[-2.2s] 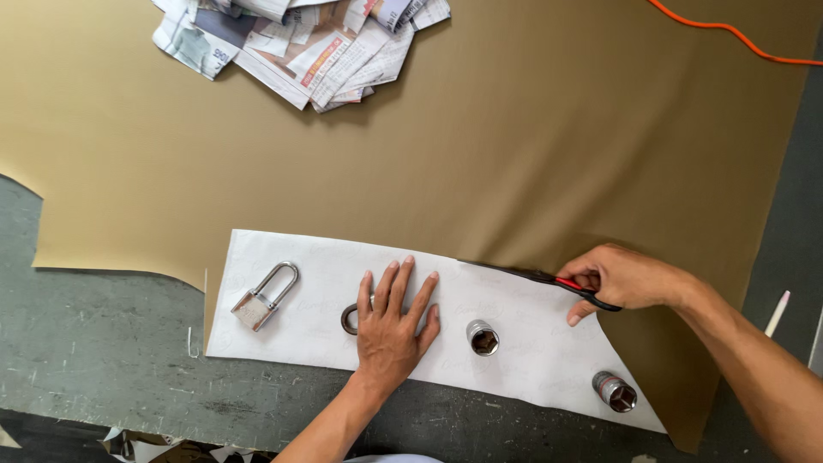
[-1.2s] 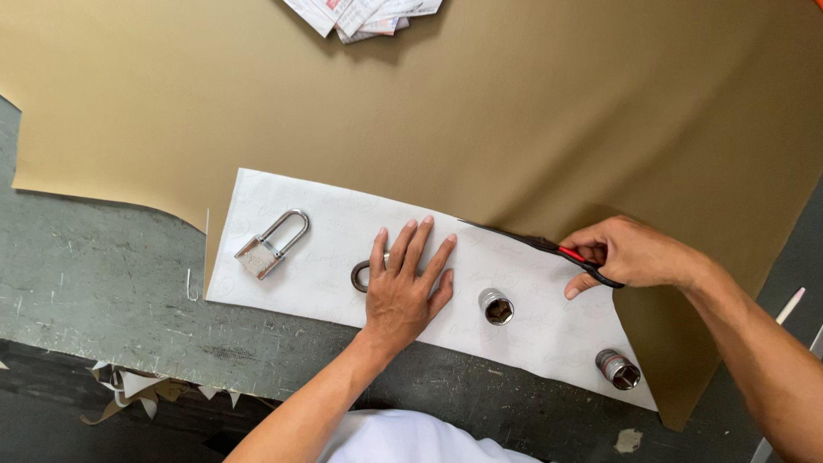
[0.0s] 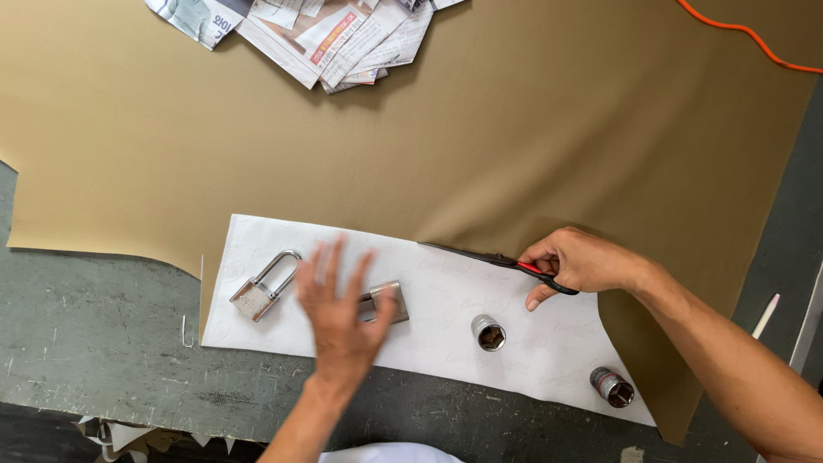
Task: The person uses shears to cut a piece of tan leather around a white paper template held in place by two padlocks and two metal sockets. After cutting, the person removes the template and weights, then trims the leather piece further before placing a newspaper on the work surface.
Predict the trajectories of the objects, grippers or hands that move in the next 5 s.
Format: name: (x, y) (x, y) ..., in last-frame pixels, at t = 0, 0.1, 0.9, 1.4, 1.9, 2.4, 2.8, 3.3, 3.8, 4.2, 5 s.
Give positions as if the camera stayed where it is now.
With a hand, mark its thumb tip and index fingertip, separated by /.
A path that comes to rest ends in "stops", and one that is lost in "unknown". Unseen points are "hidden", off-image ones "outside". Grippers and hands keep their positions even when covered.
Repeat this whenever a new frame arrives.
shears with red and black handles: (504, 261) (501, 264) (451, 251) (418, 243) (390, 236) (397, 235) (377, 240) (369, 237) stops
left hand: (393, 292)/(368, 252) (346, 274)/(319, 246) (328, 270)/(298, 241) (327, 267)/(297, 238) (331, 266)/(299, 236) (309, 263)/(286, 237) (294, 261)/(268, 235) (312, 259)/(280, 231) (319, 260)/(287, 232) stops
right hand: (525, 311)/(533, 289) (527, 310)/(530, 288) (477, 299)/(484, 272) (443, 294)/(465, 265) (412, 288)/(429, 263) (421, 288)/(429, 259) (401, 292)/(423, 265) (393, 289)/(423, 254) (396, 288)/(414, 263) stops

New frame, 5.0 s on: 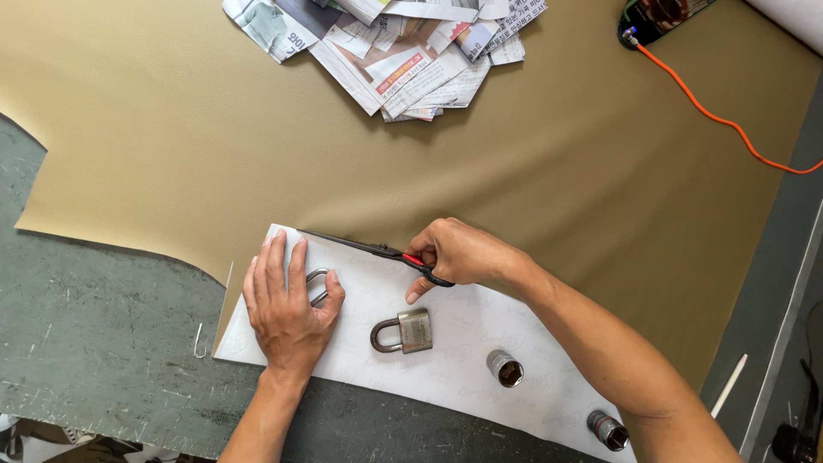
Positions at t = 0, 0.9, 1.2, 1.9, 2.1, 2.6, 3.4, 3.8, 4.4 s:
shears with red and black handles: (388, 252) (386, 249) (378, 251) (364, 250) (369, 249) (466, 314) outside (274, 448) (221, 413)
left hand: (331, 274)/(304, 241) (339, 270)/(312, 262) (331, 272)/(303, 266) (332, 271)/(306, 264) (333, 275)/(307, 268) (329, 272)/(302, 263) (261, 248)/(275, 234) (243, 263)/(264, 236) (230, 262)/(262, 234)
right hand: (410, 303)/(425, 279) (410, 300)/(428, 277) (400, 301)/(414, 271) (386, 301)/(401, 272) (386, 301)/(403, 271) (461, 385)/(474, 352) outside outside outside/(195, 452)

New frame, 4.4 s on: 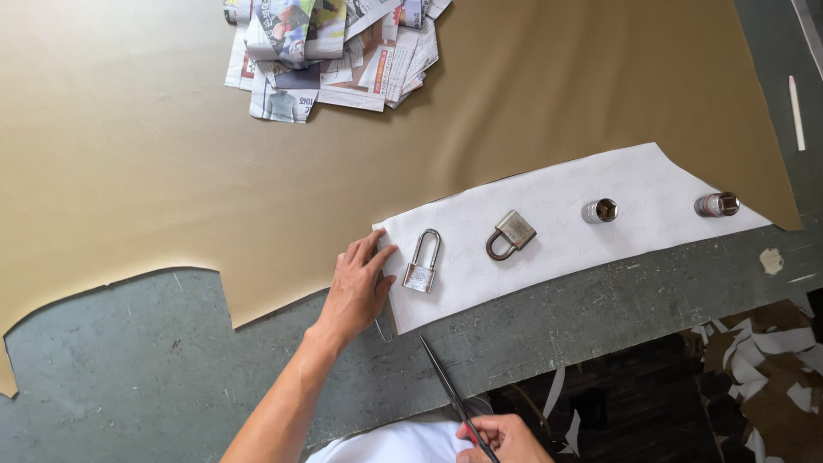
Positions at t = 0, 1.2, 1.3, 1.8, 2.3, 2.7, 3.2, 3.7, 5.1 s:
shears with red and black handles: (457, 401) (441, 396) (442, 396) (444, 399) (416, 398) (406, 401) (409, 401) (408, 403) (393, 369)
left hand: (389, 280)/(394, 247) (397, 323)/(400, 330) (397, 323)/(400, 333) (403, 329)/(404, 333) (390, 331)/(393, 337) (391, 337)/(393, 346) (395, 337)/(396, 345) (395, 338)/(396, 347) (393, 341)/(394, 352)
right hand: (461, 454)/(462, 439) (438, 452)/(442, 436) (438, 452)/(443, 437) (438, 454)/(441, 436) (421, 460)/(423, 440) outside/(413, 446) outside/(418, 451) outside/(415, 451) (395, 425)/(406, 416)

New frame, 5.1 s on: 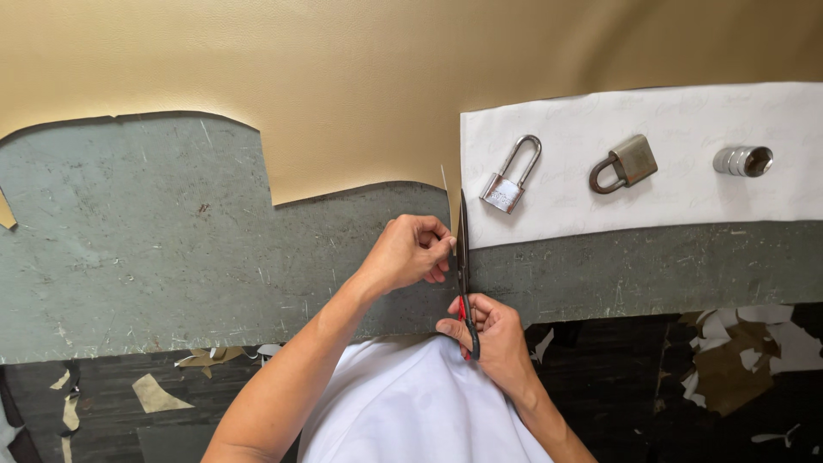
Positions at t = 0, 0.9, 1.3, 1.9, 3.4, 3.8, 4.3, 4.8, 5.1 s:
shears with red and black handles: (463, 277) (464, 227) (463, 206) (503, 201) outside stops
small two-lobed leather pattern piece: hidden hidden hidden hidden outside outside outside outside (681, 166)
left hand: (454, 239)/(451, 251) (450, 239)/(446, 251) (451, 238)/(447, 250) (460, 224)/(457, 237) (658, 224)/(631, 230) (816, 225)/(786, 227) outside outside (595, 179)/(610, 147)
right hand: (440, 324)/(450, 316) (443, 275)/(452, 271) (442, 255)/(449, 251) (477, 264)/(494, 255) outside outside outside outside/(804, 137) (661, 182)/(631, 125)

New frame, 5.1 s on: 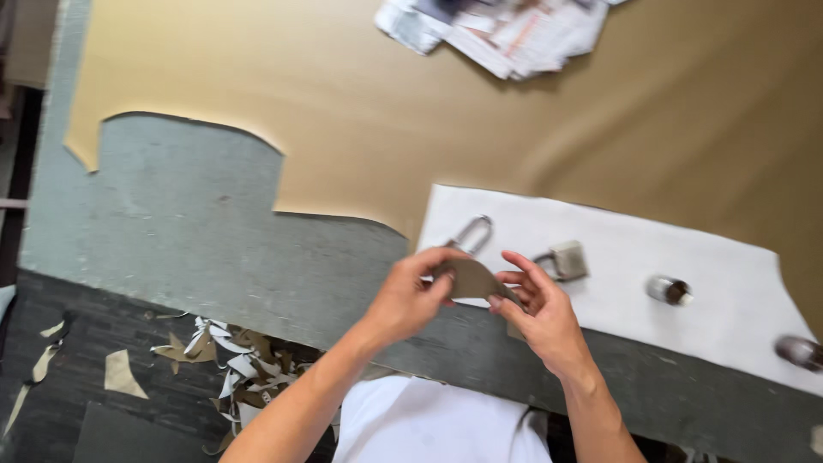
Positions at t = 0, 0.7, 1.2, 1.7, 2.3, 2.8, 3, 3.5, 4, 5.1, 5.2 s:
chrome metal socket: (669, 291) (669, 291) (669, 291) (669, 291) (669, 291) (669, 291) (669, 291) (702, 282) (459, 241) (349, 167) (356, 142)
chrome metal socket: (800, 352) (800, 352) (800, 352) (800, 352) (800, 352) (800, 352) (800, 352) outside (805, 328) (434, 162) (434, 162)
small two-lobed leather pattern piece: (476, 282) (343, 182) (347, 185) (341, 183) (369, 167) (391, 172) stops
left hand: (448, 275)/(465, 259) (297, 176)/(294, 162) (362, 227)/(355, 194) (354, 229)/(352, 198) (370, 216)/(370, 186) (470, 235)/(471, 205) (637, 298)/(660, 267) (704, 298)/(729, 265) (481, 242)/(452, 226) (372, 189)/(342, 146) (373, 195)/(335, 153)
right hand: (495, 296)/(498, 252) (399, 182)/(407, 171) (451, 232)/(457, 218) (546, 293)/(552, 285) (750, 331)/(757, 323) outside outside outside (781, 333)/(815, 316) (450, 217)/(461, 176) (497, 234)/(512, 197)

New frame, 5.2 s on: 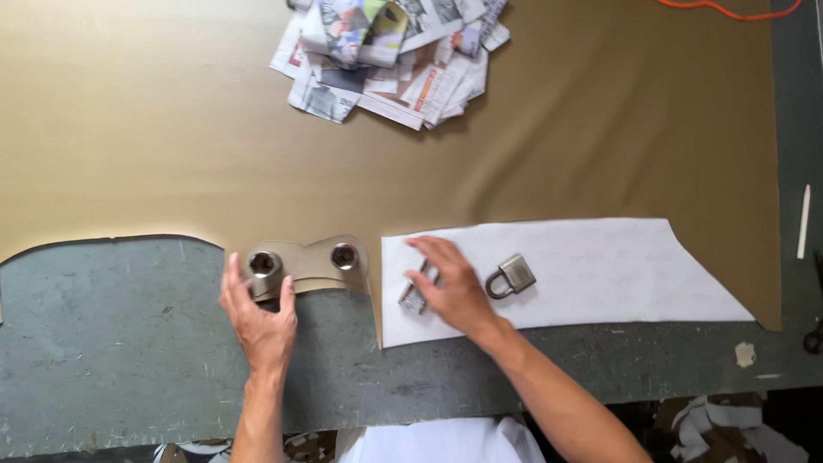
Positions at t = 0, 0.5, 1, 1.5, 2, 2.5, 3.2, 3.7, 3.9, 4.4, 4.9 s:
shiny long-shackle padlock: (419, 289) (425, 247) (440, 253) (494, 252) (751, 188) (763, 180) stops
dull short-shackle padlock: (512, 277) (486, 242) (598, 224) (743, 201) (777, 183) (792, 188) stops
white paper template with matching leather piece: (553, 273) (553, 273) (553, 273) (553, 273) (553, 273) (553, 273) (514, 256) (605, 297) (589, 308) (527, 286) (657, 216)
left hand: (287, 278)/(234, 253) (419, 271)/(398, 241) (426, 273)/(409, 247) (471, 261)/(459, 247) (747, 204)/(735, 184) (759, 231)/(758, 203) (656, 270)/(674, 240) (802, 335)/(788, 307) (604, 294)/(589, 274) (479, 297)/(447, 272) (470, 299)/(443, 284)
right hand: (411, 274)/(412, 239) (492, 269)/(491, 226) (582, 240)/(606, 213) (716, 210)/(747, 195) (742, 192)/(776, 179) (771, 222)/(788, 205) (743, 263)/(745, 249) (689, 297)/(669, 292) (663, 295)/(649, 287) (586, 303)/(590, 287) (731, 188)/(740, 169)

